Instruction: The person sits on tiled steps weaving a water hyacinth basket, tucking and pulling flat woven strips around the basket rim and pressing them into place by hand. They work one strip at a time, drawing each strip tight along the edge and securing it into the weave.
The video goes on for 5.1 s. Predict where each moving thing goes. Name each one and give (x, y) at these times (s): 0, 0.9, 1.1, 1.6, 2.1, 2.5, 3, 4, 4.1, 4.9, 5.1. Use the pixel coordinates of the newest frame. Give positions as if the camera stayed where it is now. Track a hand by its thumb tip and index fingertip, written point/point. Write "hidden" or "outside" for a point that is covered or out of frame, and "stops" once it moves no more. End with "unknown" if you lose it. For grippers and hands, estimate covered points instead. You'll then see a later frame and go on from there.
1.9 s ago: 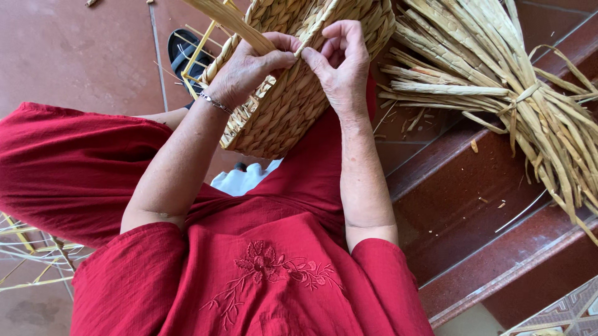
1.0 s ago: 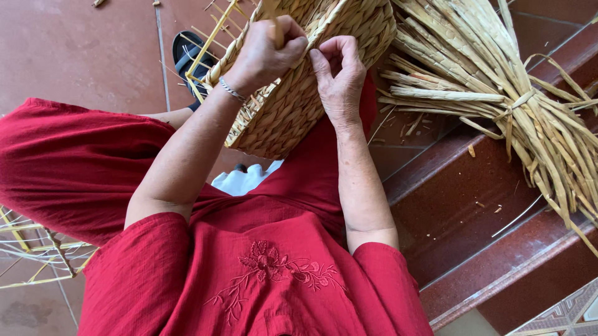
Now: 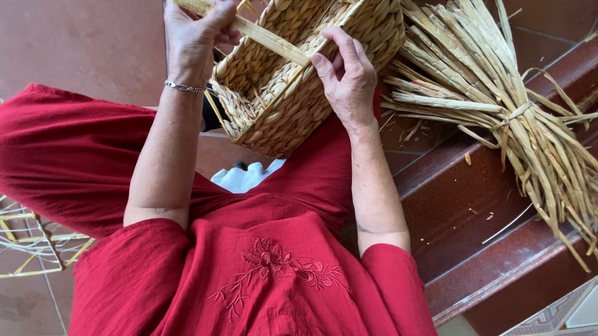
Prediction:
flat pale hyacinth strip: (248, 28) (271, 30) (278, 36) (285, 31) (290, 35) (317, 103) (318, 107) (243, 46) (247, 48) (260, 37) (268, 36)
left hand: outside (274, 36)/(279, 41) (292, 54)/(293, 49) (304, 67)/(305, 54) (304, 73)/(301, 38) (298, 84)/(289, 58) (296, 80)/(290, 59) (272, 45)/(282, 55) (269, 41)/(280, 53) (254, 30)/(245, 21) (268, 30)/(273, 33)
right hand: (311, 56)/(327, 29) (307, 79)/(335, 25) (306, 79)/(338, 32) (305, 75)/(315, 70) (312, 79)/(320, 80) (338, 139)/(343, 141) (317, 109)/(323, 113) (312, 69)/(313, 56) (312, 63)/(317, 42) (304, 71)/(313, 41) (305, 72)/(314, 40)

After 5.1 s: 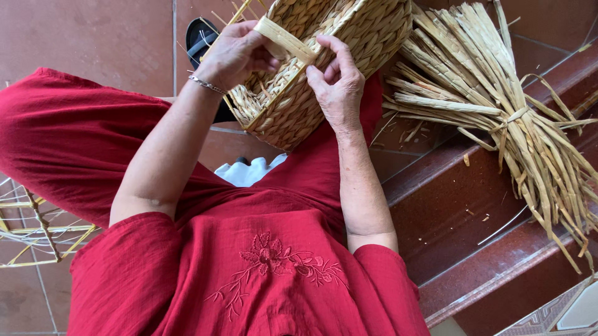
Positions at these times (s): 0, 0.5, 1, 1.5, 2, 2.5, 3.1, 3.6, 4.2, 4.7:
flat pale hyacinth strip: (276, 33) (286, 38) (288, 36) (312, 83) (313, 103) (308, 97) (267, 48) (271, 48) (285, 44) (287, 47)
left hand: (276, 27)/(281, 30) (304, 58)/(308, 47) (307, 56)/(312, 39) (295, 73)/(300, 50) (298, 75)/(293, 67) (299, 75)/(293, 71) (293, 47)/(291, 31) (283, 42)/(260, 1) (284, 40)/(291, 38) (301, 66)/(301, 46)
right hand: (310, 70)/(321, 38) (310, 68)/(321, 66) (310, 69)/(318, 67) (325, 106)/(329, 109) (313, 113)/(320, 108) (303, 106)/(311, 123) (316, 66)/(315, 55) (306, 72)/(317, 38) (307, 77)/(318, 41) (306, 75)/(323, 57)

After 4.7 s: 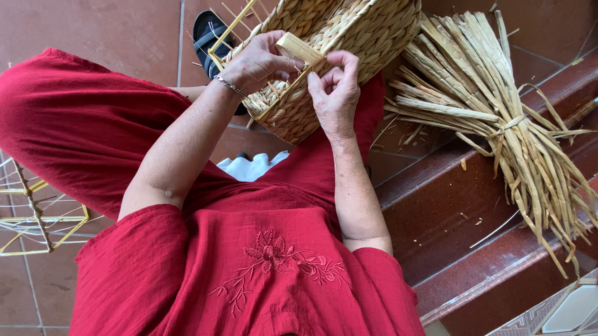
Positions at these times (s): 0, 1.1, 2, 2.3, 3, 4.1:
flat pale hyacinth strip: (294, 45) (310, 84) (311, 91) (312, 89) (277, 44) (292, 51)
left hand: (307, 64)/(308, 44) (300, 70)/(304, 57) (301, 74)/(297, 63) (302, 78)/(301, 62) (296, 44)/(282, 25) (301, 60)/(302, 51)
right hand: (311, 73)/(329, 57) (325, 114)/(327, 116) (306, 100)/(311, 115) (308, 105)/(312, 120) (308, 53)/(315, 37) (307, 74)/(318, 34)

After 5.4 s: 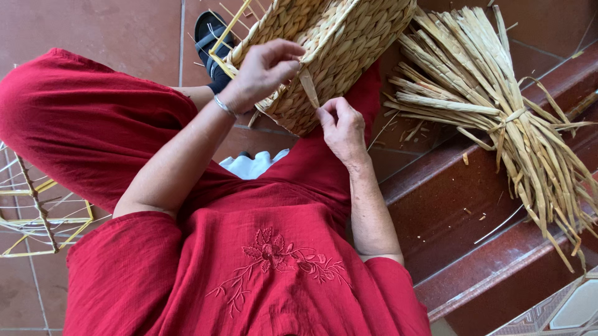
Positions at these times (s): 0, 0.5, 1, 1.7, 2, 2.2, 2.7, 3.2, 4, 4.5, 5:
flat pale hyacinth strip: (309, 89) (307, 86) (307, 86) (282, 44) (276, 50) (284, 58) (291, 56) (295, 61) (302, 88) (306, 85) (299, 81)
left hand: (300, 66)/(305, 51) (298, 78)/(297, 60) (300, 72)/(297, 61) (303, 34)/(298, 65) (292, 54)/(287, 36) (285, 66)/(290, 52) (289, 59)/(289, 51) (296, 69)/(295, 55) (296, 60)/(296, 56) (303, 69)/(300, 70) (291, 87)/(294, 76)
right hand: (319, 107)/(325, 108) (307, 93)/(312, 106) (304, 97)/(311, 111) (303, 59)/(305, 45) (301, 56)/(304, 46) (298, 70)/(308, 34) (298, 82)/(311, 39) (299, 81)/(318, 56) (310, 92)/(314, 93) (313, 91)/(318, 82) (295, 86)/(306, 79)

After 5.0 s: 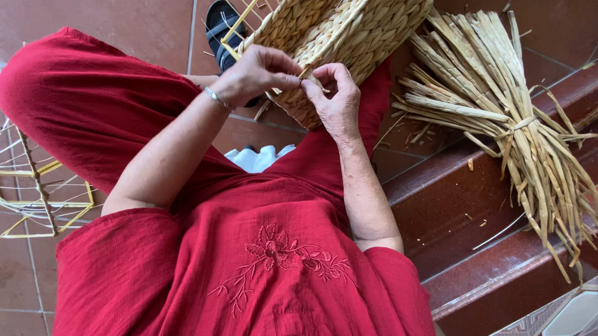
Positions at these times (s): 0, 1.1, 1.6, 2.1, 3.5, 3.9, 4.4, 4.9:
woven water hyacinth basket: (329, 44) (329, 43) (328, 41) (330, 44) (329, 44) (328, 44) (315, 36) (317, 14)
flat pale hyacinth strip: (308, 77) (309, 80) (311, 80) (296, 57) (302, 69) (302, 75) (276, 68) hidden
left hand: (301, 82)/(304, 72) (295, 82)/(301, 60) (300, 82)/(303, 55) (301, 54)/(299, 45) (304, 68)/(304, 66) (298, 61)/(298, 71) (274, 64)/(267, 61) (260, 24)/(254, 34)
right hand: (304, 82)/(316, 76) (308, 79)/(314, 97) (310, 82)/(319, 100) (315, 59)/(318, 40) (309, 75)/(318, 68) (305, 78)/(311, 73) (282, 68)/(289, 70) (316, 54)/(315, 52)

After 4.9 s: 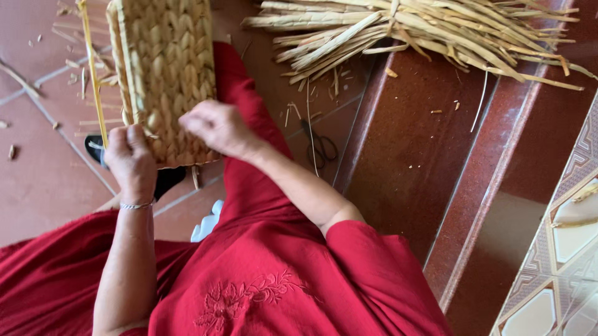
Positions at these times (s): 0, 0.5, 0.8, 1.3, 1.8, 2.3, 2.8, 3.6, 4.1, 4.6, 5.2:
woven water hyacinth basket: (161, 79) (155, 79) (156, 84) (156, 84) (156, 84) (152, 69) stops
long tan hyacinth stalk: hidden hidden hidden (319, 38) outside (173, 115) (155, 129) (192, 117) (229, 139) (240, 168) (241, 173)
left hand: (136, 121)/(141, 131) (131, 149)/(138, 155) (136, 159)/(144, 162) (135, 161)/(144, 166) (135, 157)/(132, 156) (81, 129)/(69, 117) (144, 140)/(112, 116) (185, 115)/(172, 108) (203, 116)/(199, 115) (207, 121)/(202, 116) (212, 122)/(207, 115)
right hand: (178, 112)/(178, 111) (329, 21)/outside outside (324, 1)/(330, 17) outside (191, 114)/(187, 105) (147, 139)/(136, 132) (183, 109)/(184, 104) (214, 110)/(212, 106) (234, 104)/(227, 103) (221, 119)/(218, 108)

